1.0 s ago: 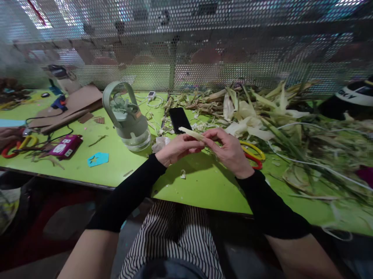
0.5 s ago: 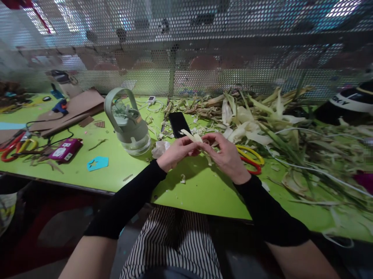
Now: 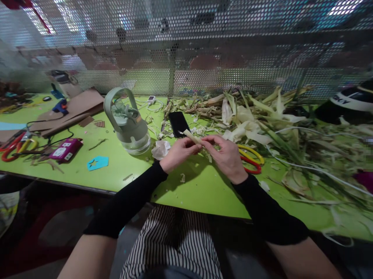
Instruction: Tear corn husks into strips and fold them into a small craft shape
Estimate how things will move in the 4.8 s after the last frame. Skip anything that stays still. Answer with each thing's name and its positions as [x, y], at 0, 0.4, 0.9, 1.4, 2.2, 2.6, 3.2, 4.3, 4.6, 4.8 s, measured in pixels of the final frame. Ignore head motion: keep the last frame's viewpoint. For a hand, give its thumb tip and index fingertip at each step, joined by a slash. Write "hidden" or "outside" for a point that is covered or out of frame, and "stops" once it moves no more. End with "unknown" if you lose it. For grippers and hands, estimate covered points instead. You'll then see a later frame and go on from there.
left hand: [203, 145]/[201, 147] [205, 143]/[198, 145] [203, 145]/[201, 143] [201, 144]/[202, 144] [202, 140]/[203, 141] [199, 140]/[199, 139] [194, 135]/[191, 133] [193, 135]/[192, 134] [196, 136]/[194, 134] [196, 138]/[195, 135]
right hand: [201, 141]/[200, 142] [205, 142]/[208, 148] [203, 144]/[206, 148] [207, 137]/[208, 139] [207, 133]/[203, 143] [203, 137]/[204, 139] [202, 143]/[201, 153] [191, 154]/[190, 149] [188, 149]/[189, 152] [196, 147]/[195, 148]

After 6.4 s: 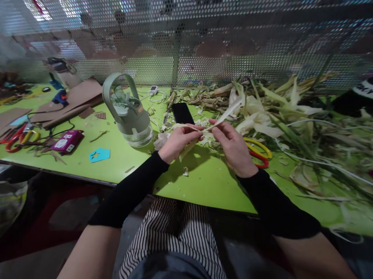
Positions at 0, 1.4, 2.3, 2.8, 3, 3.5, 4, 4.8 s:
left hand: [203, 132]/[203, 130] [210, 136]/[208, 131] [204, 129]/[203, 124] [204, 129]/[204, 128] [207, 134]/[207, 132] [204, 134]/[203, 134] [199, 132]/[199, 131] [207, 144]/[207, 142]
right hand: [211, 127]/[205, 122] [219, 122]/[215, 127] [205, 138]/[198, 136] [205, 138]/[198, 136] [209, 131]/[208, 131] [209, 131]/[213, 128] [205, 137]/[211, 139] [203, 137]/[206, 136]

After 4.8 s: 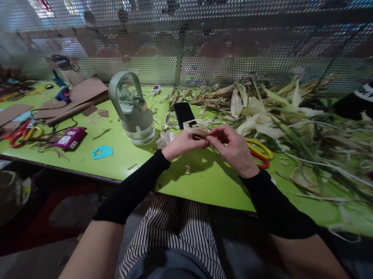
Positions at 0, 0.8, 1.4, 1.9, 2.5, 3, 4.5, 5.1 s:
left hand: [209, 144]/[209, 141] [213, 133]/[209, 138] [218, 144]/[212, 147] [212, 138]/[210, 143] [211, 139]/[211, 140] [209, 139]/[209, 141] [208, 138]/[203, 133] [211, 134]/[210, 141]
right hand: [206, 137]/[208, 135] [213, 131]/[213, 133] [213, 130]/[208, 132] [213, 135]/[208, 135] [211, 136]/[213, 138] [210, 139]/[208, 139] [207, 136]/[210, 137] [205, 141]/[203, 136]

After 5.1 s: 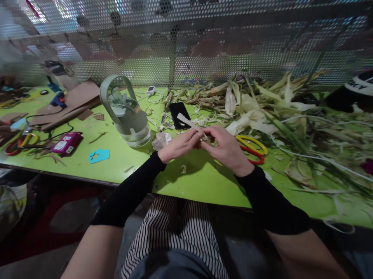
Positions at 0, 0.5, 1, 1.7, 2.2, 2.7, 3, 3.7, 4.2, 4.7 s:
pale corn husk strips: [199, 130] [199, 133] [200, 133] [195, 127] [201, 132] [205, 135] [210, 138] [202, 136] [201, 135] [198, 132]
left hand: [205, 133]/[205, 139] [204, 140]/[204, 139] [204, 131]/[202, 140] [198, 128]/[202, 129] [203, 136]/[201, 129] [203, 148]/[203, 144] [208, 157]/[211, 155] [205, 140]/[202, 145] [202, 137]/[197, 143] [199, 136]/[195, 142]
right hand: [200, 140]/[198, 135] [203, 135]/[205, 134] [204, 134]/[208, 134] [200, 141]/[201, 144] [203, 132]/[208, 133] [207, 126]/[204, 134] [210, 124]/[207, 131] [205, 133]/[203, 137] [204, 134]/[204, 136] [198, 134]/[197, 134]

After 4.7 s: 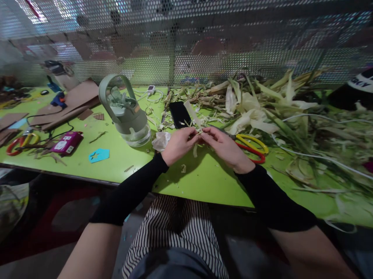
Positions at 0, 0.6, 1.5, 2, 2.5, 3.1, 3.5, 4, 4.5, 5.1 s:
pale corn husk strips: [198, 131] [201, 132] [198, 127] [203, 130] [201, 133] [199, 133] [202, 135] [211, 138] [203, 131] [200, 134]
left hand: [199, 136]/[195, 141] [199, 135]/[198, 138] [198, 122]/[196, 126] [212, 133]/[205, 129] [204, 131]/[202, 133] [201, 129]/[200, 128] [205, 142]/[208, 143] [217, 147]/[213, 149] [202, 130]/[204, 129] [200, 129]/[198, 133]
right hand: [198, 133]/[197, 134] [199, 132]/[201, 132] [204, 130]/[208, 138] [205, 128]/[209, 136] [208, 128]/[209, 133] [197, 141]/[208, 150] [202, 131]/[203, 133] [208, 127]/[213, 134] [207, 126]/[213, 125] [202, 133]/[201, 137]

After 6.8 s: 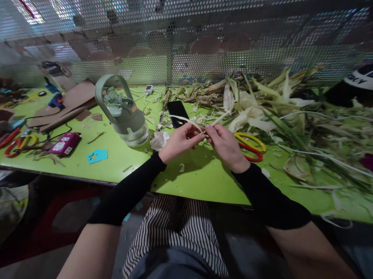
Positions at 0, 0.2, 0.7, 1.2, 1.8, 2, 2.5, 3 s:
left hand: [207, 134]/[202, 132] [204, 135]/[201, 134] [207, 136]/[203, 142] [213, 137]/[206, 144] [206, 134]/[204, 133] [204, 133]/[203, 134] [200, 134]/[198, 136] [200, 138]/[203, 145]
right hand: [204, 122]/[209, 137] [204, 123]/[210, 136] [208, 121]/[208, 129] [208, 120]/[204, 128] [205, 125]/[204, 130] [202, 128]/[203, 129] [198, 129]/[199, 127] [198, 131]/[200, 132]

